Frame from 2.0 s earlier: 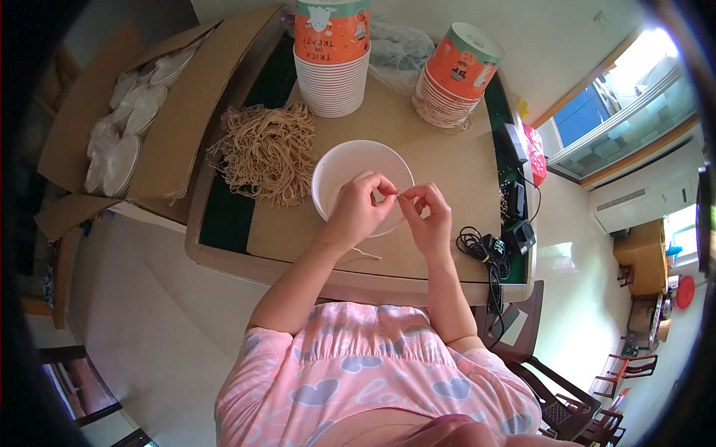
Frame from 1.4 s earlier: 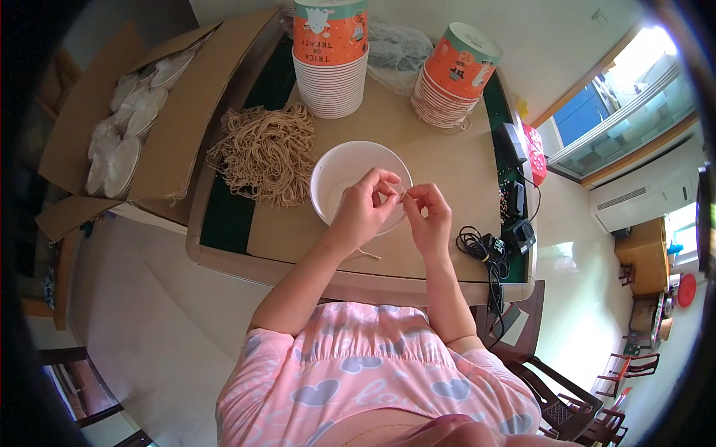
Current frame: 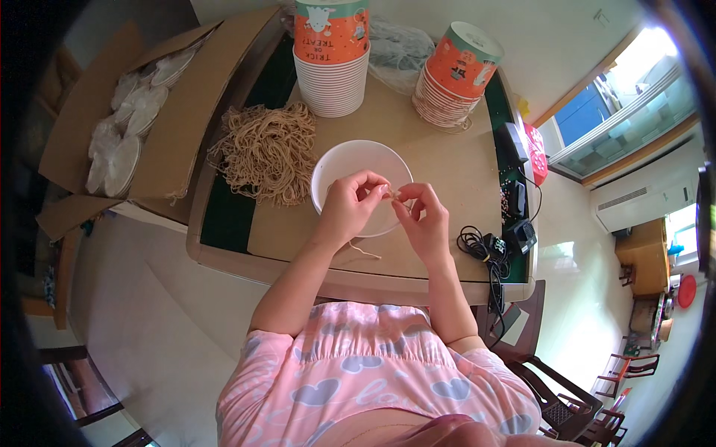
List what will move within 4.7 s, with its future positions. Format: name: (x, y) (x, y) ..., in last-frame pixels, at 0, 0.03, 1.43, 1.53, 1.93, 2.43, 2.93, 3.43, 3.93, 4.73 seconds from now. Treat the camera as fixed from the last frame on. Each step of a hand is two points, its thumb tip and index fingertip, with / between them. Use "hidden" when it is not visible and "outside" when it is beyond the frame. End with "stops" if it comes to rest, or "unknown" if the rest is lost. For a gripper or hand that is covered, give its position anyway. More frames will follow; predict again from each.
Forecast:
orange Halloween paper bucket: (361, 186) (361, 185) (363, 188) (363, 189) (364, 188) (362, 192) (364, 192) (364, 203) (366, 202) (370, 233)
tan twine piece: (390, 196) (391, 196) (387, 189) (386, 189) (393, 193) (389, 191) (392, 194) (393, 191) (407, 190) (365, 149)
left hand: (383, 186)/(386, 185) (383, 187)/(385, 186) (380, 185)/(378, 185) (380, 183)/(377, 183) (386, 194)/(383, 188) (385, 185)/(379, 188) (388, 187)/(383, 188) (384, 189)/(383, 190) (396, 182)/(397, 186) (322, 133)/(330, 135)
right hand: (397, 203)/(403, 194) (397, 203)/(403, 195) (398, 201)/(400, 198) (396, 202)/(399, 200) (397, 199)/(400, 197) (395, 202)/(400, 195) (397, 201)/(401, 197) (403, 201)/(405, 199) (413, 208)/(416, 203) (410, 206)/(411, 195)

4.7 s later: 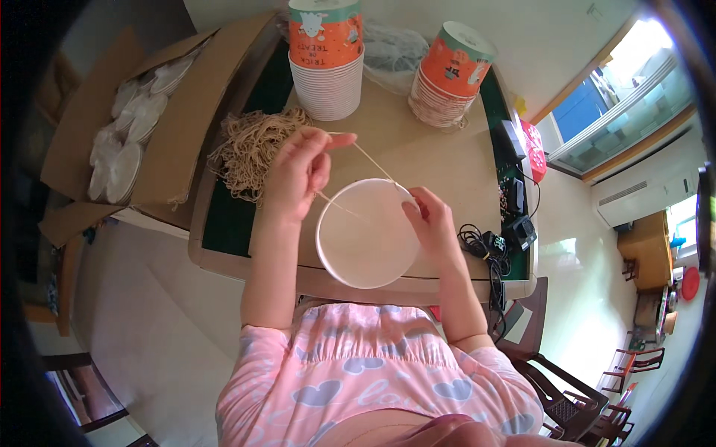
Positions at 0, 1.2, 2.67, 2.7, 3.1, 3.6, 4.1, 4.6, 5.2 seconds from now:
orange Halloween paper bucket: (368, 232) (392, 196) (377, 187) (380, 187) (392, 182) (397, 182) (399, 185) (392, 190) (381, 201)
tan twine piece: (360, 150) (352, 213) (390, 220) (391, 218) (398, 212) (401, 212) (404, 218) (406, 229) (402, 210)
left hand: (318, 135)/(326, 137) (348, 250)/(365, 243) (385, 221)/(388, 210) (386, 220)/(390, 209) (392, 214)/(394, 204) (397, 218)/(401, 205) (403, 222)/(407, 210) (409, 215)/(407, 214) (401, 209)/(401, 210)
right hand: (407, 205)/(408, 194) (379, 268)/(375, 261) (403, 225)/(403, 218) (403, 224)/(402, 218) (403, 219)/(404, 218) (406, 218)/(406, 215) (407, 218)/(409, 216) (413, 226)/(417, 220) (420, 213)/(423, 206)

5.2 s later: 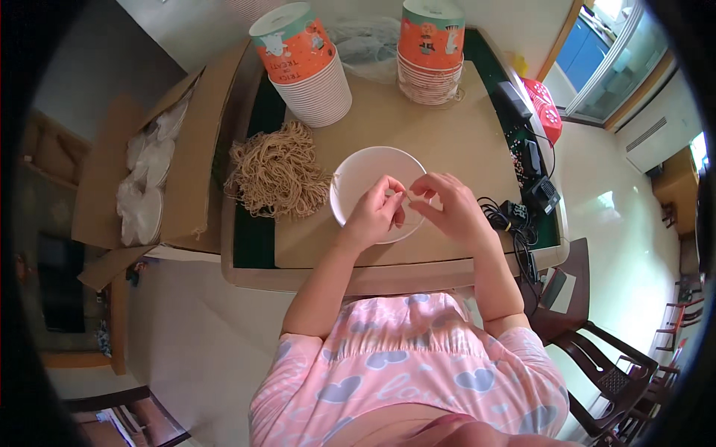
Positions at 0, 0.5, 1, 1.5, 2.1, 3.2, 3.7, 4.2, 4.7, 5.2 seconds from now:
orange Halloween paper bucket: (378, 193) (375, 190) (369, 187) (366, 184) (371, 184) (367, 182) (366, 182) (366, 184) (369, 197) (370, 202)
tan twine piece: (405, 197) (409, 188) (411, 190) (409, 188) (409, 188) (403, 186) (404, 186) (395, 185) stops
left hand: (403, 196)/(405, 198) (424, 202)/(422, 198) (422, 199)/(413, 203) (411, 196)/(407, 193) (409, 198)/(404, 197) (397, 186)/(399, 185) (398, 188)/(403, 182) (385, 182)/(386, 180) (389, 184)/(390, 184) (390, 184)/(391, 185)
right hand: (419, 197)/(421, 189) (422, 190)/(420, 186) (419, 188)/(420, 187) (418, 178)/(416, 178) (413, 186)/(414, 186) (407, 190)/(407, 183) stops

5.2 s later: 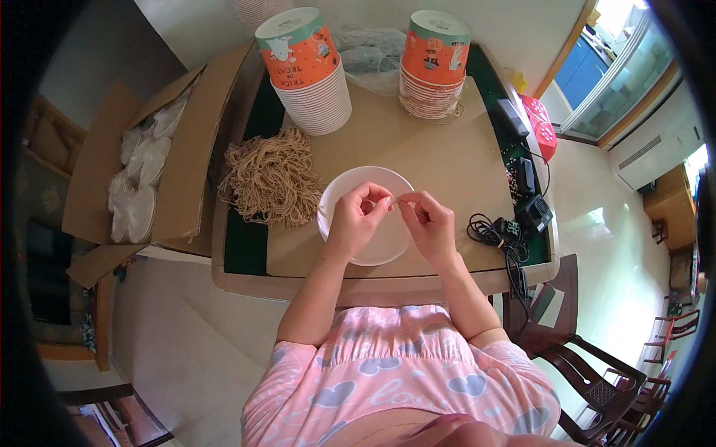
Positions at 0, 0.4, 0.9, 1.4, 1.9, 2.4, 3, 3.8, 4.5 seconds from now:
orange Halloween paper bucket: (367, 216) (368, 216) (371, 221) (371, 221) (372, 220) (379, 221) (375, 216) (377, 218) (388, 226)
tan twine piece: (395, 202) (395, 201) (394, 201) (393, 200) (399, 200) (398, 205) (378, 189) (374, 202) (433, 206)
left hand: (388, 198)/(389, 199) (387, 200)/(388, 200) (388, 195)/(389, 196) (386, 196)/(385, 200) (393, 199)/(389, 202) (383, 193)/(384, 207) (320, 167)/(330, 175) (341, 187)/(341, 176) (350, 197)/(359, 200)
right hand: (403, 207)/(405, 202) (408, 201)/(408, 196) (404, 205)/(405, 201) (401, 205)/(406, 205) (402, 205)/(406, 202) (406, 214)/(413, 210) (425, 217)/(431, 213) (406, 200)/(405, 188) (410, 188)/(404, 186)

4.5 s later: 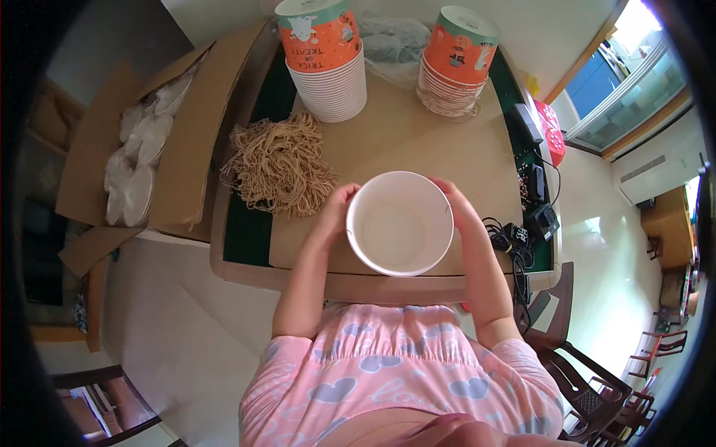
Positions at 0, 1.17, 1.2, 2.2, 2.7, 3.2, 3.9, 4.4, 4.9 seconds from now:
orange Halloween paper bucket: (399, 223) (484, 2) (476, 6) (462, 47) stops
orange Halloween paper bucket: (319, 35) (319, 35) (319, 35) (316, 18) outside (397, 186) (394, 202) stops
orange Halloween paper bucket: hidden hidden hidden (329, 66) (341, 70) (389, 183) (406, 178) (458, 145) (452, 146)
left hand: (362, 190)/(371, 194) (361, 203)/(365, 196) (358, 203)/(361, 196) (274, 34)/(277, 26) (190, 50)/(217, 23) (334, 199)/(334, 181) (300, 221)/(306, 217) (277, 176)/(273, 177) (210, 110)/(211, 113)
right hand: (425, 186)/(417, 183) outside (506, 12)/outside (364, 52)/(359, 7) (403, 26)/outside (429, 140)/(435, 135) (493, 132)/(488, 123) (509, 165)/(513, 156) (518, 193)/(531, 183)

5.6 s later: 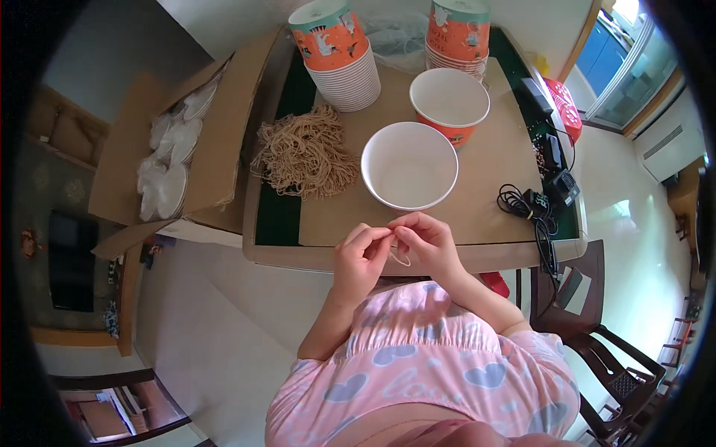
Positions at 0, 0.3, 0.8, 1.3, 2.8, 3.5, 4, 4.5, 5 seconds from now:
tan twine piece: (398, 255) (407, 252) (424, 246) (412, 232) (416, 225) (433, 204) (488, 192) (451, 182) (451, 182)
tan twine piece: (401, 259) hidden hidden hidden (408, 240) (357, 232) (385, 239) (414, 246) (434, 228)
left hand: (390, 237)/(387, 235) (405, 246)/(402, 246) (420, 244)/(417, 244) (408, 234)/(407, 233) (406, 226)/(409, 222) (355, 231)/(359, 230) (359, 266)/(359, 265) (407, 259)/(407, 254) (410, 230)/(408, 227)
right hand: (398, 230)/(391, 223) (403, 259)/(399, 253) (428, 250)/(421, 245) (414, 241)/(409, 237) (428, 237)/(432, 238) (501, 200)/(504, 196) (501, 186)/(496, 179) (420, 256)/(414, 223) (441, 234)/(443, 220)

